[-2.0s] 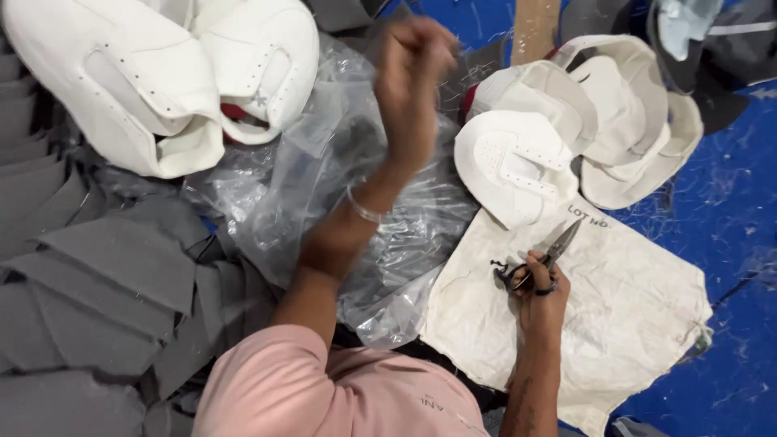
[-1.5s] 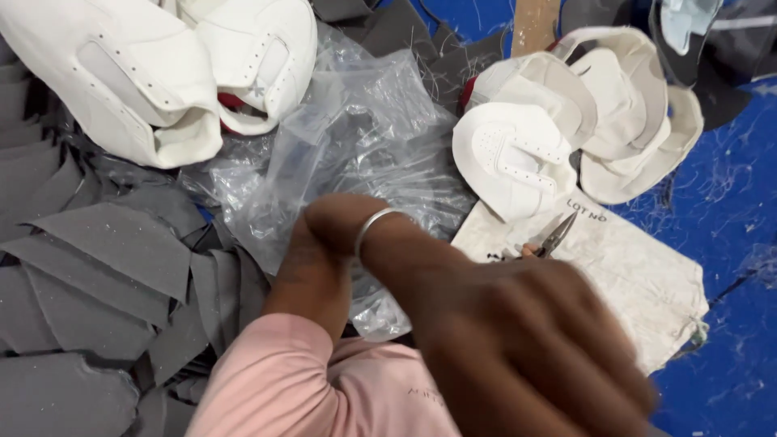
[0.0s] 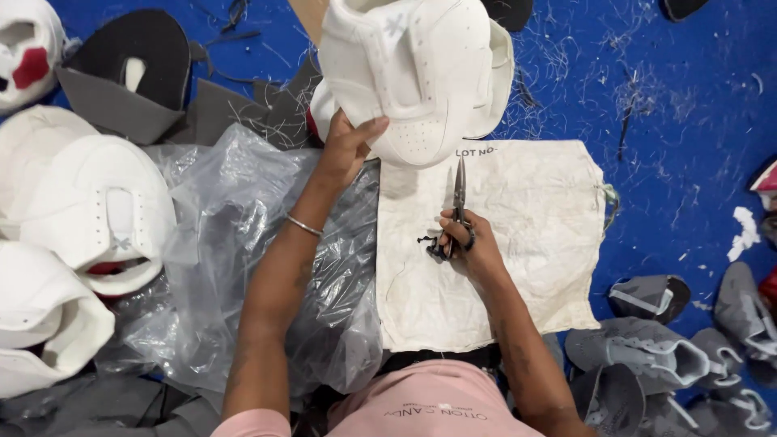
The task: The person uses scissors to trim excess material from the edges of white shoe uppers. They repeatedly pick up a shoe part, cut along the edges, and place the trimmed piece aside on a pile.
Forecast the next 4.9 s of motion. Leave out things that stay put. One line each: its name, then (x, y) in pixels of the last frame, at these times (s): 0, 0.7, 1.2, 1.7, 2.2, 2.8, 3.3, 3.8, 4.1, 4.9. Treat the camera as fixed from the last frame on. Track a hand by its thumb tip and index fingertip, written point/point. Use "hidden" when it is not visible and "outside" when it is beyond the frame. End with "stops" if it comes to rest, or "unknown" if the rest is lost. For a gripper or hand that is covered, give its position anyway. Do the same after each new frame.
metal scissors with black handles: (458, 218) (468, 179) (439, 234) (415, 214) (413, 204) (437, 161) (433, 134) (485, 194) (441, 221) (406, 196)
white shoe upper: (407, 73) (396, 116) (390, 143) (379, 146) (376, 146) (385, 137) (383, 136) (376, 140) (381, 148) (385, 147)
left hand: (382, 118)/(377, 88) (378, 122)/(387, 102) (372, 142)/(370, 121) (381, 159)/(380, 157) (356, 140)/(352, 134) (369, 156)/(345, 152) (366, 158)/(346, 151) (393, 179)/(396, 176) (354, 135)/(357, 132) (373, 138)/(366, 140)
right hand: (446, 221)/(444, 215) (464, 207)/(483, 185) (435, 246)/(430, 244) (434, 212)/(403, 219) (428, 204)/(400, 213) (417, 193)/(438, 174) (430, 162)/(448, 144) (469, 201)/(469, 205) (434, 234)/(431, 238) (419, 195)/(397, 211)

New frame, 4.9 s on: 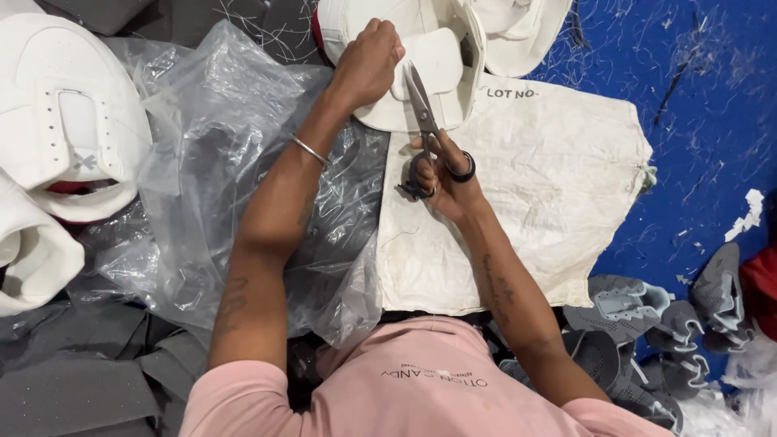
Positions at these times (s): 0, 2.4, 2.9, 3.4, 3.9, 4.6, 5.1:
metal scissors with black handles: (429, 131) (448, 153) (493, 149) (503, 152) (489, 159) (486, 166) (498, 177)
white shoe upper: (415, 63) (418, 66) (424, 56) (398, 2) hidden hidden hidden
white shoe upper with red heel: (331, 27) (331, 27) (331, 27) (331, 27) (331, 27) outside (441, 135)
right hand: (444, 133)/(414, 146) (435, 164)/(433, 169) (474, 169)/(474, 148) (487, 160)/(486, 144) (479, 163)/(476, 150) (474, 171)/(471, 159) (491, 179)/(486, 166)

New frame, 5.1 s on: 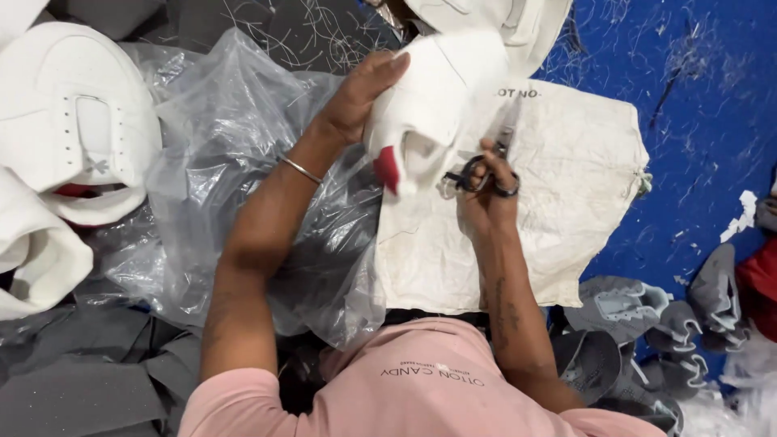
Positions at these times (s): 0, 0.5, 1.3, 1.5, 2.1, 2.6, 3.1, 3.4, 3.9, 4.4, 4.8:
metal scissors with black handles: (495, 153) (448, 164) (469, 172) (453, 172) (433, 158) (427, 141) (436, 144) (444, 140) (576, 141) (502, 177) (486, 236)
white shoe upper with red heel: (431, 103) (397, 105) (392, 101) (392, 96) (388, 93) (388, 93) (396, 93) (389, 89) (476, 108) (432, 141) (416, 161)
left hand: (404, 62)/(429, 71) (369, 30)/(365, 21) (428, 106)/(431, 103) (432, 75)/(428, 72) (421, 65)/(414, 67) (419, 62)/(412, 64) outside (388, 79)/(366, 63) (411, 69)/(420, 78) (422, 105)/(414, 94) (431, 187)/(436, 157)
right hand: (488, 155)/(484, 142) (435, 180)/(431, 165) (456, 184)/(446, 173) (455, 183)/(434, 178) (450, 162)/(414, 162) (447, 146)/(407, 144) (441, 154)/(418, 149) (448, 163)/(426, 148) (514, 157)/(537, 134) (466, 190)/(469, 176) (483, 251)/(466, 247)

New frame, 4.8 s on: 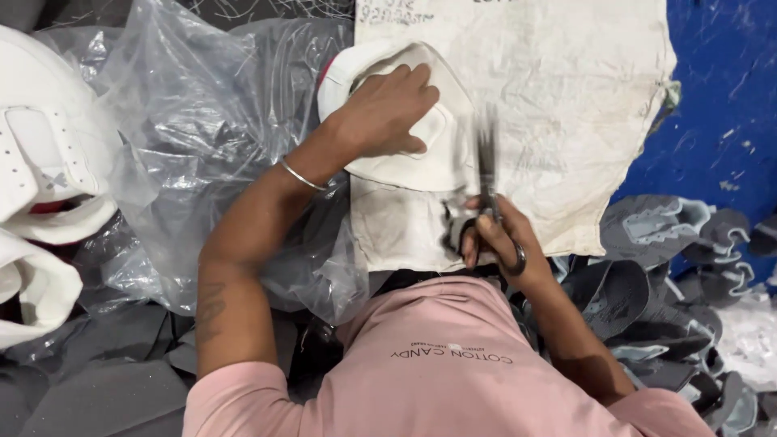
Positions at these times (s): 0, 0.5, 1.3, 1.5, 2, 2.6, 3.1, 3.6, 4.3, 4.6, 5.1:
metal scissors with black handles: (486, 194) (454, 200) (452, 191) (492, 187) outside outside outside outside outside outside outside
white shoe upper with red heel: (398, 115) (404, 114) (420, 105) (404, 102) (462, 53) outside outside outside outside outside outside
left hand: (419, 144)/(420, 108) (414, 122)/(406, 124) (401, 106)/(405, 54) (407, 198)/(441, 145) (388, 71)/(406, 52) outside outside outside outside outside outside
right hand: (482, 213)/(465, 207) (480, 210)/(437, 211) (454, 209)/(433, 203) (494, 210)/(465, 197) outside outside outside outside outside outside outside

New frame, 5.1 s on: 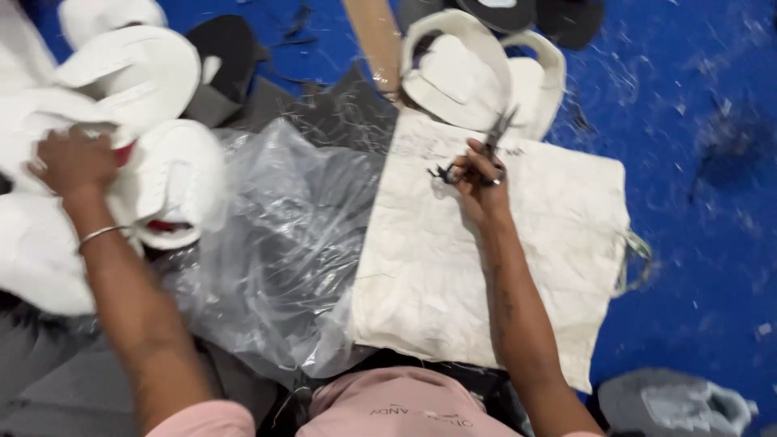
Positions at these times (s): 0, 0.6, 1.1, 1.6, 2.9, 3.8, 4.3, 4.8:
metal scissors with black handles: (486, 152) (497, 143) (510, 134) (508, 155) (485, 316) (478, 309) (477, 306) (483, 308)
white shoe upper with red heel: (55, 134) (103, 129) (103, 129) (103, 129) hidden hidden hidden hidden
white shoe upper with red heel: (455, 70) (476, 55) outside (429, 157) (443, 213) (447, 215) (449, 212) (454, 211)
left hand: (106, 140)/(70, 129) (425, 87)/(435, 78) outside (399, 125)/(401, 134) (452, 220)/(461, 221) (455, 240)/(456, 237) (456, 237)/(458, 233) (458, 221)/(461, 217)
right hand: (475, 153)/(472, 142) (480, 148)/(475, 136) (490, 139)/(492, 124) (500, 154)/(485, 143) (496, 329)/(473, 321) (491, 326)/(459, 316) (483, 328)/(458, 314) (504, 331)/(468, 317)

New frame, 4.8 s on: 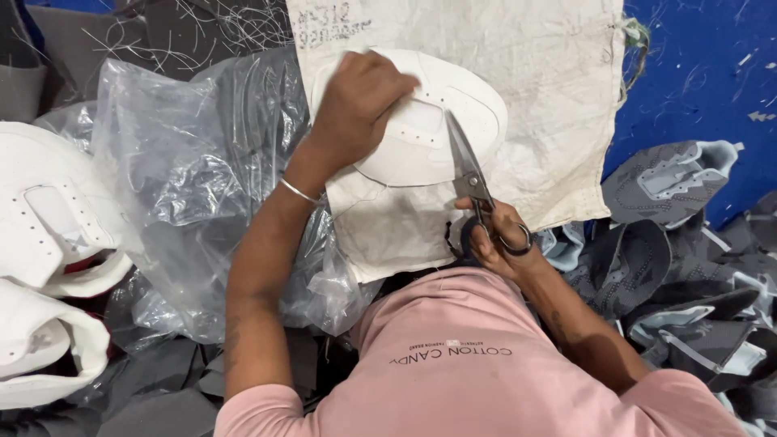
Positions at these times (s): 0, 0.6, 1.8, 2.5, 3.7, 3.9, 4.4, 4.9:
metal scissors with black handles: (474, 188) (479, 190) (567, 135) (493, 76) (474, 191) (478, 184) (459, 176) (453, 173)
white shoe upper with red heel: (413, 117) (407, 112) (302, 45) (399, 48) (408, 139) (403, 139) stops
left hand: (415, 111)/(416, 103) (424, 119)/(419, 116) (387, 122)/(365, 105) (312, 20)/(337, 25) (429, 119)/(420, 112) (424, 109)/(420, 111) (418, 102)/(411, 103) (364, 40)/(362, 40)
right hand: (504, 207)/(461, 203) (506, 208)/(464, 208) (561, 177)/(525, 138) (451, 118)/(468, 91) (500, 197)/(470, 212) (503, 193)/(471, 209) (489, 178)/(457, 197) (483, 174)/(450, 191)

